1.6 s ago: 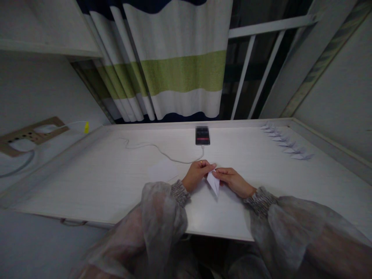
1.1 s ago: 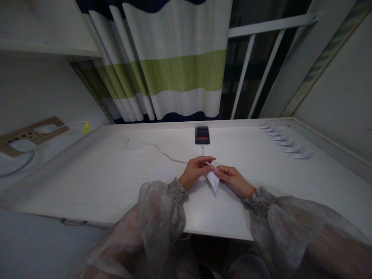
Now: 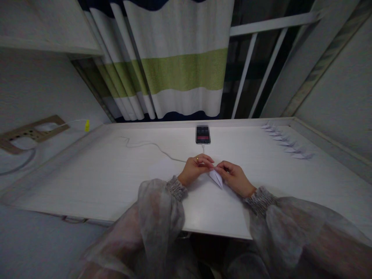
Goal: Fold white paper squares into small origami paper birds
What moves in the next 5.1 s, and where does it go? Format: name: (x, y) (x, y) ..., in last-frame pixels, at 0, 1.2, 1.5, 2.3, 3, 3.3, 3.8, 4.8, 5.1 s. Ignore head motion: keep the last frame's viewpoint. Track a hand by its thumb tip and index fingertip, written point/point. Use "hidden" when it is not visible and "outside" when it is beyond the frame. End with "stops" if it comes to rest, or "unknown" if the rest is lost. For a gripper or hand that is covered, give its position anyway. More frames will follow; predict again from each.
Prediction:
folded white origami paper: (216, 177) (214, 176) (213, 176) (212, 177) (211, 177) (211, 178) (213, 179) (212, 169) (210, 163)
left hand: (215, 169)/(212, 168) (212, 167)/(216, 165) (213, 166)/(216, 162) (212, 163)/(211, 163) (213, 161)/(210, 162) (212, 160)/(211, 163) (217, 167)/(209, 155) (210, 158)/(200, 152) (206, 156)/(198, 151)

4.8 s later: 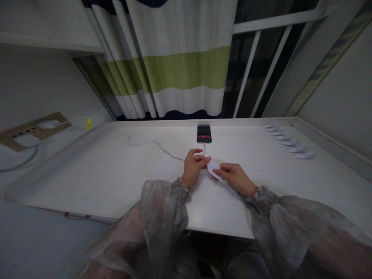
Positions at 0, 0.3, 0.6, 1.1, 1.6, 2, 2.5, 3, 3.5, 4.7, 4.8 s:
folded white origami paper: (213, 168) (211, 162) (214, 164) (215, 168) (217, 168) (217, 168) (217, 167) (218, 174) (216, 177) (212, 174) (212, 173)
left hand: (212, 158)/(202, 152) (208, 155)/(200, 150) (216, 165)/(209, 152) (216, 165)/(208, 153) (215, 169)/(210, 158) (213, 168)/(208, 158) (216, 168)/(210, 166) (214, 174)/(215, 174) (214, 175)/(217, 177) (209, 178)/(214, 168) (207, 177)/(213, 168)
right hand: (213, 170)/(215, 176) (215, 167)/(215, 167) (217, 167)/(219, 165) (219, 169)/(222, 165) (224, 168)/(227, 164) (231, 168)/(232, 160) (223, 162)/(226, 165) (221, 171)/(222, 172) (221, 179)/(218, 180) (222, 183)/(218, 186) (221, 183)/(219, 186)

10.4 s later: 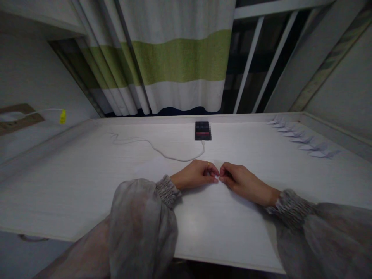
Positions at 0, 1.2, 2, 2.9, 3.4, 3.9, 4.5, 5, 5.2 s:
left hand: (218, 182)/(219, 177) (217, 182)/(217, 177) (216, 182)/(217, 176) (219, 183)/(217, 176) (217, 183)/(217, 178) (214, 184)/(218, 177) (215, 182)/(218, 173) (214, 178)/(214, 169) (215, 177)/(215, 172)

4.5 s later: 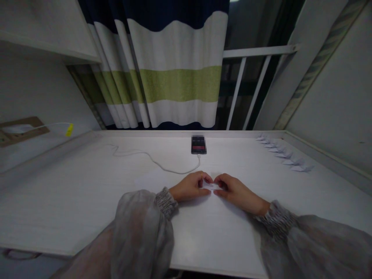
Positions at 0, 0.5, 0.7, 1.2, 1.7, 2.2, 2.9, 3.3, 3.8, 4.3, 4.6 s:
folded white origami paper: (211, 186) (210, 190) (209, 193) (209, 194) (206, 194) (207, 193) stops
left hand: (209, 194)/(212, 184) (208, 189)/(209, 181) (209, 189)/(209, 184) (209, 190)/(212, 190) (208, 189)/(209, 189) (209, 190)/(210, 189) (208, 196)/(209, 194) (207, 197)/(208, 194) (209, 194)/(207, 197) stops
right hand: (215, 191)/(214, 186) (216, 189)/(217, 192) (216, 194)/(216, 197) (212, 198)/(210, 195) (211, 196)/(209, 199) (212, 195)/(209, 199) (212, 196)/(211, 200) (213, 197)/(211, 200) (212, 191)/(210, 194) stops

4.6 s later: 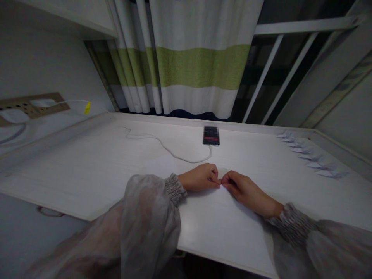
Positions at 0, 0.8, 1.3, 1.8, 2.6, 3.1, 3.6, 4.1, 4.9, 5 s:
left hand: (220, 187)/(216, 190) (220, 188)/(218, 189) (219, 189)/(219, 189) (217, 189)/(220, 186) (216, 189)/(219, 186) (218, 189)/(219, 186) (219, 189)/(220, 187) (222, 185)/(224, 173) (222, 190)/(217, 178) (222, 188)/(216, 181)

